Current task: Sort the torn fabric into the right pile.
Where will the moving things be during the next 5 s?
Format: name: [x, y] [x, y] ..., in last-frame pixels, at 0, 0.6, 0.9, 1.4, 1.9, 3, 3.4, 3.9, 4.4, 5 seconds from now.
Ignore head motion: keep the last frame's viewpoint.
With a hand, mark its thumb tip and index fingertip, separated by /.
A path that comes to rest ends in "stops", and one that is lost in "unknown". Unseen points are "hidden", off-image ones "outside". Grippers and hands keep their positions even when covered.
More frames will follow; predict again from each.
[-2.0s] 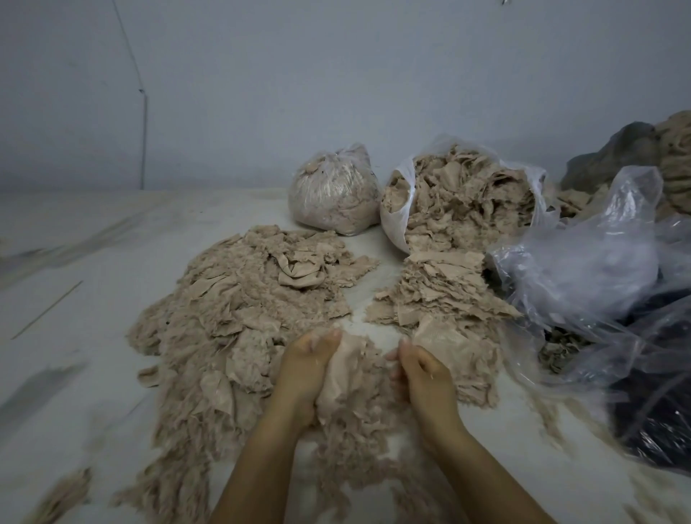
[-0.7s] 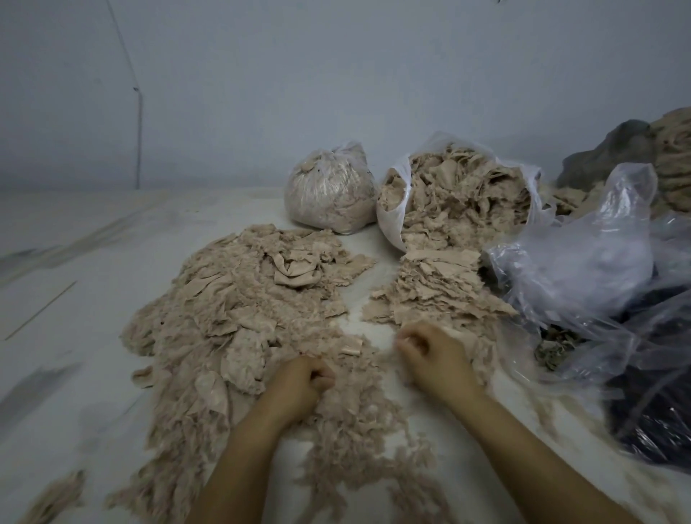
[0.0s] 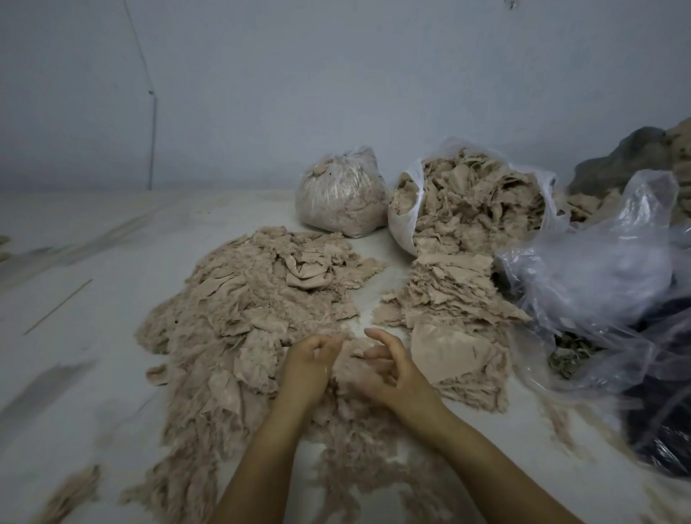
beige torn fabric piece: [350, 367] [367, 378] [366, 383] [358, 356] [372, 357] [447, 357] stops
beige torn fabric piece: hidden hidden hidden hidden hidden [354, 423] [351, 384] [360, 375] [351, 366] [358, 358]
left hand: [342, 332]/[346, 353] [355, 338]/[362, 347] [381, 339]/[380, 342] [347, 309]/[361, 320] [349, 316]/[357, 331] [351, 399]/[347, 414] [355, 332]/[358, 352] [356, 344]/[357, 357] [346, 314]/[330, 338] [334, 332]/[347, 337]
right hand: [345, 372]/[357, 335] [382, 330]/[355, 349] [375, 338]/[358, 346] [373, 350]/[363, 353] [391, 336]/[388, 352] [353, 452]/[371, 428] [352, 360]/[370, 377] [374, 339]/[369, 349] [366, 321]/[361, 350] [386, 318]/[384, 346]

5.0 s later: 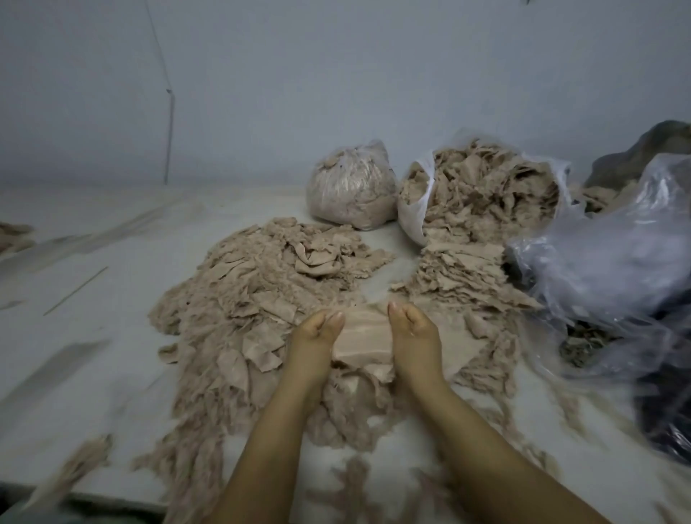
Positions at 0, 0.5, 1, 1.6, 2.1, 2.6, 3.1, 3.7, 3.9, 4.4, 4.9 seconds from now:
beige torn fabric piece: [364, 339] [355, 340] [342, 324] [367, 315] [380, 305] [384, 308] [394, 311] [406, 317] [391, 321] [372, 315] [364, 310]
left hand: [341, 312]/[354, 318] [343, 304]/[345, 324] [340, 298]/[340, 317] [344, 293]/[346, 320] [351, 339]/[355, 351] [341, 305]/[351, 334] [373, 299]/[381, 304] [317, 276]/[330, 299] [388, 281]/[388, 297] [358, 281]/[357, 300] [361, 276]/[368, 288]
right hand: [393, 300]/[390, 327] [376, 305]/[375, 328] [367, 307]/[381, 334] [393, 304]/[387, 300] [399, 291]/[396, 288] [405, 288]/[410, 292] [385, 285]/[385, 292] [394, 287]/[393, 298] [390, 277]/[370, 293] [386, 347]/[399, 367] [382, 332]/[379, 336]

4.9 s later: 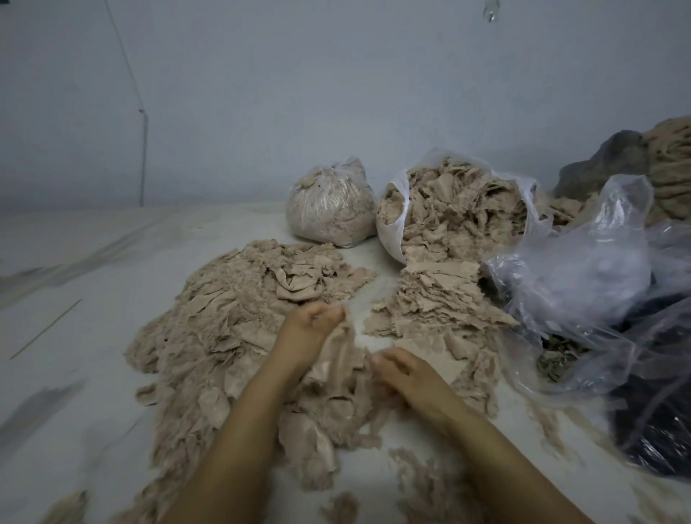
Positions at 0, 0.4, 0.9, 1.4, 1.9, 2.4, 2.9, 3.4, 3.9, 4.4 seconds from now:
beige torn fabric piece: [341, 354] [424, 345] [454, 362] [454, 362] [454, 362] [454, 362] [454, 362] [454, 362] hidden hidden
beige torn fabric piece: hidden hidden [331, 384] [363, 372] [354, 372] [341, 356] [348, 363] [363, 359] [403, 350] hidden
left hand: [340, 306]/[348, 318] [321, 316]/[318, 330] [317, 342]/[310, 360] [343, 345]/[335, 366] [344, 326]/[347, 343] [337, 316]/[339, 333] [339, 323]/[351, 335] [344, 320]/[349, 338] [351, 324]/[359, 343] [369, 390]/[366, 386]
right hand: [363, 366]/[362, 366] [446, 303]/[444, 323] [345, 367]/[345, 379] [399, 324]/[393, 346] [385, 332]/[375, 339] [346, 347]/[352, 365] [362, 340]/[351, 351] [381, 339]/[377, 345] [439, 316]/[426, 325] [418, 338]/[413, 333]

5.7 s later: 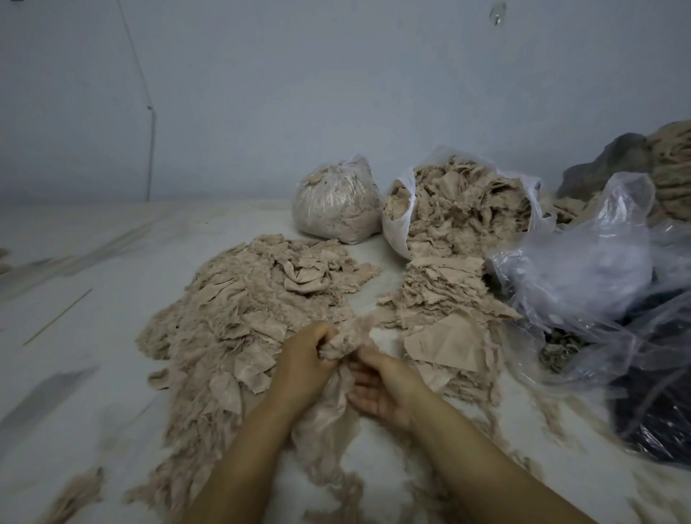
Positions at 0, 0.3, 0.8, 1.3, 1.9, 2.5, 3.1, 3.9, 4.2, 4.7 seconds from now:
beige torn fabric piece: [326, 405] [322, 364] [326, 392] [360, 404] [352, 379] [368, 379] [357, 367] [400, 356] [448, 343] [448, 343]
left hand: [336, 351]/[332, 354] [330, 302]/[323, 308] [299, 306]/[327, 320] [350, 336]/[346, 344] [339, 337]/[346, 337] [353, 319]/[354, 327] [337, 314]/[343, 337] [342, 327]/[329, 354] [340, 350]/[314, 336] [336, 344]/[332, 342]
right hand: [352, 343]/[346, 363] [370, 301]/[366, 308] [344, 346]/[347, 362] [374, 336]/[368, 353] [368, 346]/[373, 365] [360, 334]/[356, 346] [361, 357]/[352, 383] [425, 317]/[427, 338] [438, 307]/[447, 295] [360, 344]/[362, 353]

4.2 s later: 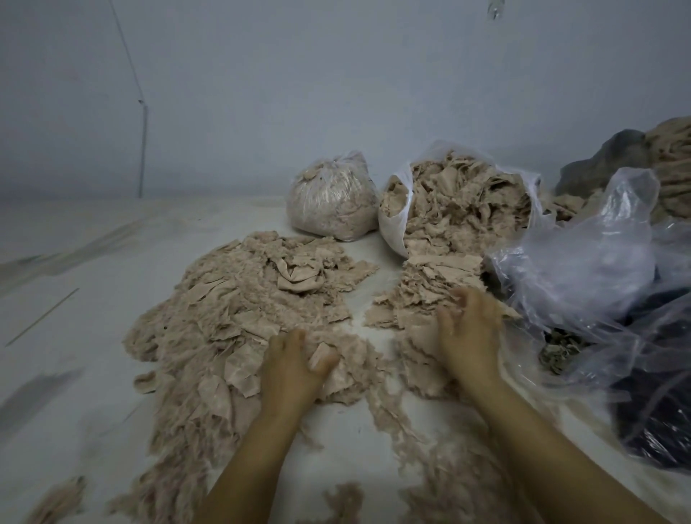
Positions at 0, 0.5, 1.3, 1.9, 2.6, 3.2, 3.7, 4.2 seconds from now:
beige torn fabric piece: [337, 367] [342, 374] [374, 388] [375, 363] [377, 348] [382, 387] [356, 378] [382, 353]
left hand: [334, 351]/[308, 336] [330, 345]/[327, 343] [367, 348]/[348, 364] [373, 362]/[369, 365] [357, 332]/[351, 359] [310, 308]/[320, 332] [361, 334]/[372, 344] [345, 336]/[351, 352]
right hand: [436, 307]/[445, 294] [355, 345]/[357, 354] [379, 327]/[373, 335] [379, 323]/[372, 331] [405, 319]/[401, 327] [378, 334]/[369, 345] [375, 327]/[365, 341] [415, 316]/[406, 329]

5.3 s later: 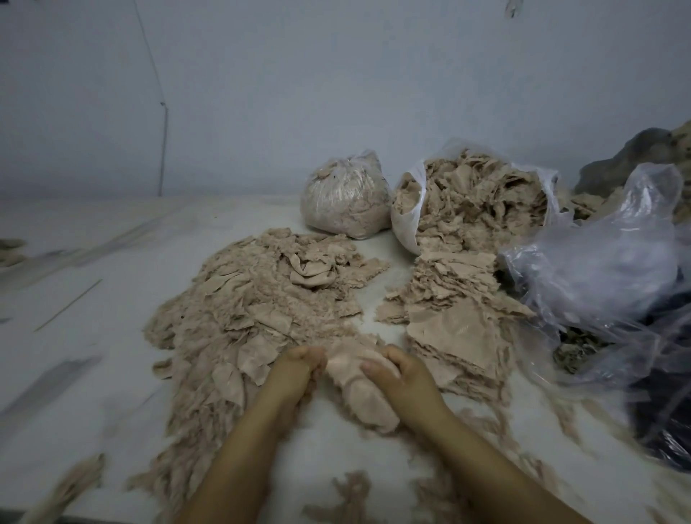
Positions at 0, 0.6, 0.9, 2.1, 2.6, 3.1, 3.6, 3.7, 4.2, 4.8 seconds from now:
beige torn fabric piece: [362, 384] [370, 414] [358, 384] [357, 388] [384, 354] [463, 323] stops
clump of frayed beige threads: hidden hidden hidden [326, 426] [339, 410] [358, 380] [344, 368] [346, 380] [340, 402] [340, 408]
left hand: [320, 351]/[321, 367] [375, 357]/[378, 369] [344, 335]/[345, 354] [348, 350]/[361, 361] [362, 335]/[369, 356] [363, 340]/[372, 345] [332, 327]/[338, 332] [352, 337]/[360, 342] [371, 367]/[363, 355] [358, 391]/[355, 379]
right hand: [361, 363]/[377, 379] [397, 345]/[377, 358] [414, 361]/[406, 371] [395, 361]/[391, 365] [404, 322]/[396, 337] [403, 313]/[401, 312] [381, 364]/[372, 359] [365, 369]/[365, 333] [356, 372]/[351, 365] [364, 389]/[363, 390]

